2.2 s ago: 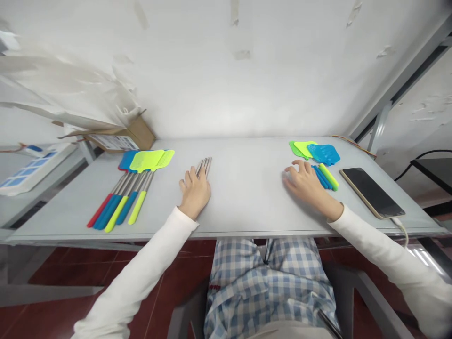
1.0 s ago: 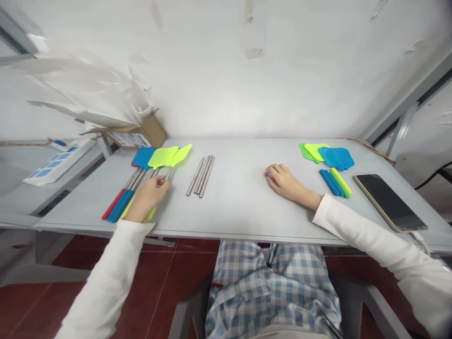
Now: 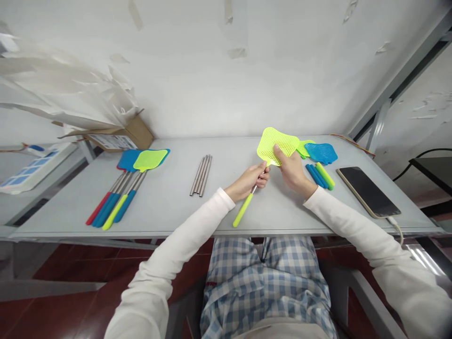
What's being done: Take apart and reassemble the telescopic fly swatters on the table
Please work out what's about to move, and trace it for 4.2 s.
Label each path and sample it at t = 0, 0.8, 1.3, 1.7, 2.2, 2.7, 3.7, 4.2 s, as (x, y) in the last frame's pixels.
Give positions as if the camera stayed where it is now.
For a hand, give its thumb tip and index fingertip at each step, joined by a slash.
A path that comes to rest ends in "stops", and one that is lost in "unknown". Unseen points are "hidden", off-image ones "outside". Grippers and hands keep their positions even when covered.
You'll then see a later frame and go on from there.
lime swatter head: (276, 146) (292, 139) (330, 131) (307, 150) stops
lime handle grip: (243, 210) (256, 230) (221, 237) (229, 222) (251, 178) (249, 186) (309, 171) (309, 177)
telescopic metal rod: (258, 180) (273, 187) (230, 183) (228, 175) (233, 150) (219, 137) (205, 165) (200, 166)
left hand: (272, 161)/(267, 172) (283, 164)/(280, 173) (234, 159)/(227, 174) (229, 152)/(224, 165) (225, 134)/(232, 140) (214, 120)/(211, 130) (209, 175)/(204, 164) (205, 176)/(202, 165)
right hand: (274, 145)/(274, 143) (296, 124)/(292, 131) (332, 125)/(341, 122) (313, 137)/(320, 132) (243, 167)/(244, 176) (246, 173)/(249, 186) (310, 172)/(314, 166) (282, 170)/(281, 165)

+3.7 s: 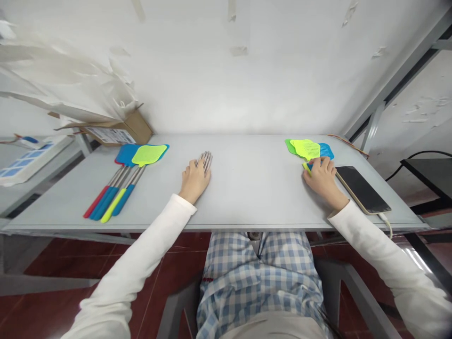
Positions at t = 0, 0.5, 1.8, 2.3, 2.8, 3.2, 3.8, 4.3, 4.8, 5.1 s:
lime swatter head: (148, 154) (148, 154) (148, 154) (148, 154) (148, 154) (148, 154) (148, 154) (150, 154) (151, 116) (267, 142)
lime handle grip: (113, 205) (113, 205) (113, 205) (113, 205) (113, 205) (113, 205) (113, 205) (128, 200) (146, 194) (233, 193)
telescopic metal rod: (131, 177) (131, 177) (131, 177) (131, 177) (131, 177) (131, 177) (131, 177) (137, 175) (150, 158) (250, 168)
bunch of metal rods: (205, 163) (205, 163) (186, 166) (181, 166) (168, 165) (168, 165) (166, 167) (164, 172) stops
left hand: (209, 170)/(204, 160) (205, 171)/(202, 161) (192, 178)/(195, 165) (195, 174)/(194, 162) (174, 175)/(159, 161) (175, 173)/(161, 161) (160, 170)/(149, 163) (142, 179)/(138, 180) (158, 161)/(148, 159) (258, 169)/(250, 166)
right hand: (307, 171)/(312, 164) (281, 168)/(280, 163) (250, 176)/(239, 173) (253, 178)/(242, 174) (253, 178)/(242, 174) (253, 178)/(242, 174) (252, 178)/(241, 174) (252, 178)/(242, 174) (252, 177)/(243, 175) (262, 156)/(254, 156)

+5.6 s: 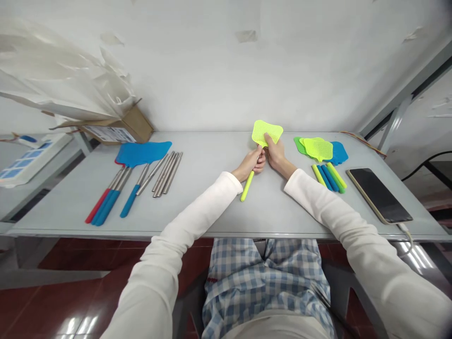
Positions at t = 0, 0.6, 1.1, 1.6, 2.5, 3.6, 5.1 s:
lime swatter head: (267, 134) (288, 129) (303, 134) (317, 138) (294, 144) (290, 144) (287, 151)
lime handle grip: (247, 186) (250, 206) (246, 196) (248, 196) (249, 196) (249, 196) (280, 191)
telescopic metal rod: (258, 159) (265, 176) (253, 165) (252, 164) (253, 164) (253, 164) (203, 149)
left hand: (267, 143)/(265, 153) (271, 155)/(267, 164) (260, 151)/(258, 158) (257, 149)/(255, 156) (257, 151)/(255, 157) (256, 151)/(255, 157) (199, 113)/(195, 128)
right hand: (265, 130)/(265, 135) (287, 124)/(280, 129) unknown

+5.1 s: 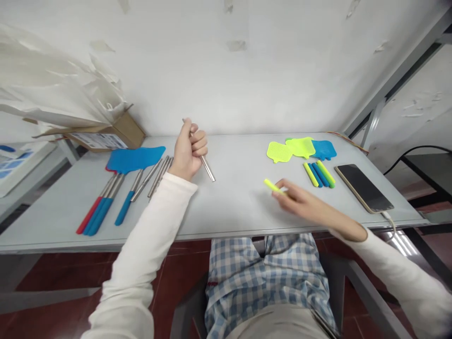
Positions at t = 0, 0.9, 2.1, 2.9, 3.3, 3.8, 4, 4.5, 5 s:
lime swatter head: (279, 152) (276, 152) (290, 149) (294, 149) stops
lime handle grip: (275, 188) hidden (308, 175) stops
telescopic metal rod: (200, 152) (186, 174) (166, 179) stops
blue swatter head: (148, 156) (148, 156) (148, 156) (262, 133) (262, 144) (268, 134) (269, 128) (334, 110) (321, 151)
blue handle grip: (124, 208) (124, 208) hidden (243, 206) (246, 202) (253, 204) (258, 206) (237, 210) (244, 203)
telescopic metal rod: (137, 181) (137, 181) (136, 177) (255, 170) (256, 171) (262, 170) (267, 168) (246, 171) (235, 168)
left hand: (194, 117)/(190, 131) (181, 180)/(181, 175) (142, 182)/(134, 184) (261, 177)/(256, 171) (265, 155)/(261, 164) (267, 152)/(266, 162) (271, 145)/(271, 156) (244, 152)/(243, 161) (231, 146)/(230, 158)
right hand: (269, 197)/(272, 201) (275, 168)/(271, 158) (298, 168)/(292, 168) (261, 142)/(250, 148) (262, 147)/(263, 149) (274, 129)/(272, 141) (275, 124)/(272, 137) (343, 107)/(348, 110) (321, 142)/(321, 139)

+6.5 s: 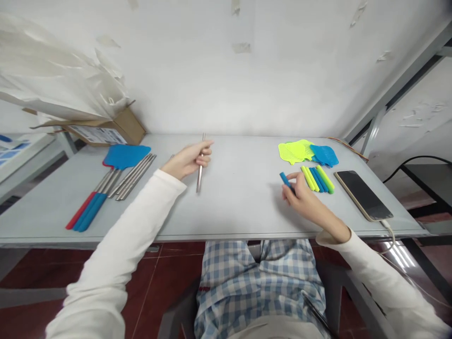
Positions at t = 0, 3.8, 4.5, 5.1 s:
blue handle grip: (287, 183) (304, 175) stops
blue swatter head: (129, 156) (149, 134) (277, 139) (310, 123)
blue handle grip: (93, 212) (105, 191) (212, 171) hidden
telescopic metal rod: (112, 182) (123, 168) (245, 156) (262, 158)
left hand: (214, 144)/(205, 145) (120, 190)/(107, 187) (249, 158)/(252, 156) (259, 164)/(254, 174)
right hand: (281, 188)/(284, 185) (309, 180)/(301, 175) (275, 149)/(277, 145) (304, 135)/(305, 134)

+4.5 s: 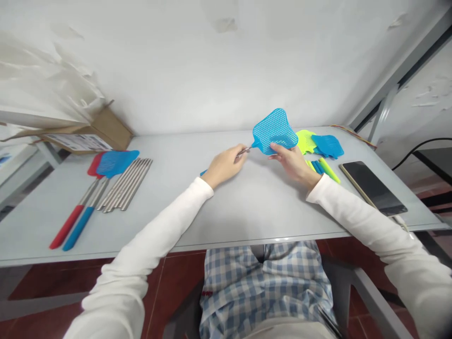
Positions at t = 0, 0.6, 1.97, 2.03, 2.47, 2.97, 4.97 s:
blue swatter head: (275, 132) (312, 109) outside (451, 93) (332, 126) (312, 137) (311, 140)
blue handle grip: (203, 173) hidden (135, 222) (141, 217) (193, 196) (230, 185) hidden
telescopic metal rod: (240, 153) (257, 156) (180, 195) (182, 189) (185, 156) (216, 140) (147, 165)
left hand: (245, 155)/(248, 153) (254, 163)/(250, 174) (191, 187)/(195, 190) (190, 184)/(193, 190) (185, 115)/(184, 163) (207, 100)/(217, 133) (148, 173)/(156, 161)
right hand: (272, 143)/(275, 139) (305, 126)/(305, 124) (441, 100)/(448, 94) (428, 102)/(445, 86) (330, 118)/(335, 115) (309, 135)/(310, 128) (282, 179)/(279, 172)

